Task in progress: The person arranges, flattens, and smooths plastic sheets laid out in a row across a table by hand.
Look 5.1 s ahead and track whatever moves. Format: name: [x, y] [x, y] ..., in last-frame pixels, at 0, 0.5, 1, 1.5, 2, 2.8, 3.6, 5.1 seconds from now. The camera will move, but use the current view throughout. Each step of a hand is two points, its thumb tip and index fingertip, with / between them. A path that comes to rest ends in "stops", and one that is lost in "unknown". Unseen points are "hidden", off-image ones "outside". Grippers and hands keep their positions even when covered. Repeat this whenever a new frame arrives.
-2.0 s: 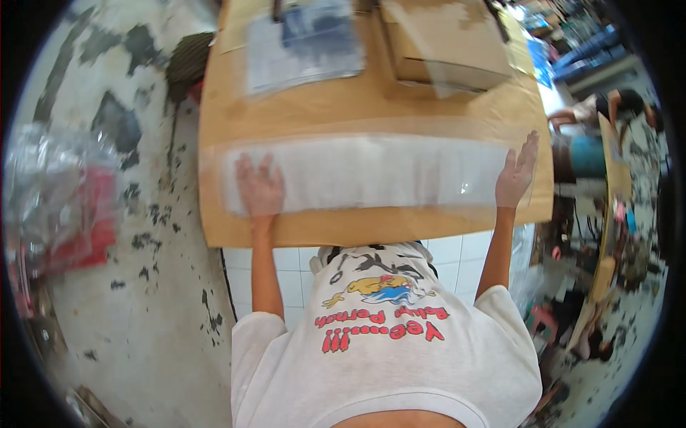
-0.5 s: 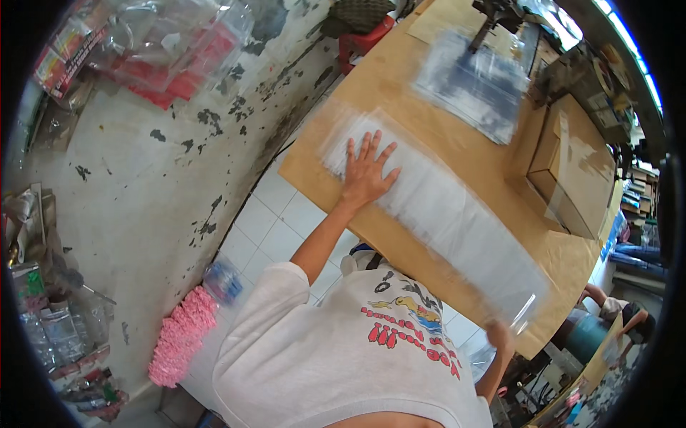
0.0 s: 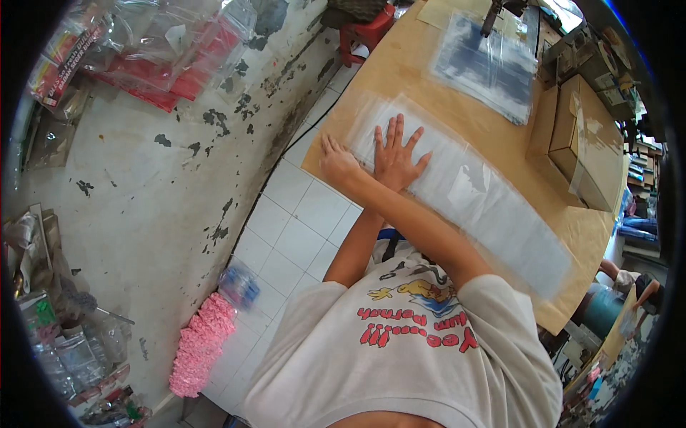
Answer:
long folded clear plastic sheet: [461, 193] [474, 197] [485, 206] [494, 217] [490, 222] [496, 222] [476, 196] [471, 194]
left hand: [429, 155]/[420, 127] [430, 154]/[421, 127] [413, 154]/[409, 128] [406, 149]/[404, 126] [401, 147]/[399, 124] [405, 148]/[403, 125] [423, 158]/[414, 129] [423, 155]/[418, 131]
right hand: [322, 168]/[321, 151] [368, 109]/[388, 80] [573, 248]/[588, 257] [563, 271]/[574, 272] [531, 308]/[533, 302] [564, 296]/[557, 299] [352, 100]/[362, 89] [524, 198]/[545, 191]

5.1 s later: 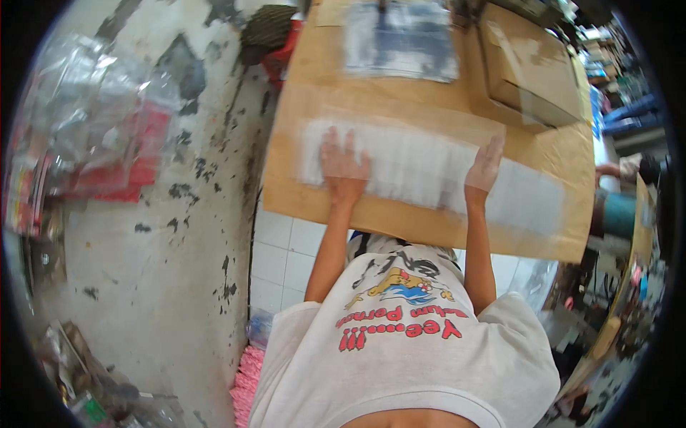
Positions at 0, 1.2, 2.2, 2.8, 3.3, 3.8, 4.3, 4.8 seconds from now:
long folded clear plastic sheet: [423, 169] [448, 185] [459, 184] [457, 178] [457, 180] [443, 179] [431, 177] [429, 174]
left hand: [363, 152]/[349, 132] [366, 230]/[364, 216] [513, 197]/[518, 168] [512, 200]/[517, 165] [518, 200]/[522, 163] [516, 199]/[519, 161] [463, 162]/[455, 140] [380, 202]/[368, 158]
right hand: [479, 148]/[497, 131] [536, 213]/[551, 196] [544, 231]/[541, 236] [550, 224]/[554, 227] [547, 226]/[542, 238] [539, 224]/[552, 237] [543, 187]/[557, 185] [545, 185]/[558, 183]

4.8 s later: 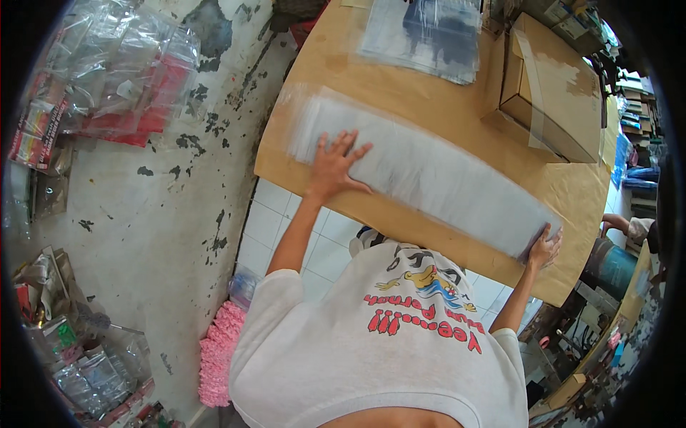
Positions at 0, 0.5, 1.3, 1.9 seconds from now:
left hand: [370, 191]/[369, 145] [353, 131]/[342, 109] [362, 131]/[348, 109] [360, 117]/[353, 97]
right hand: [548, 225]/[561, 227] [548, 226]/[562, 228] [361, 165]/[349, 150] [269, 116]/[281, 93]

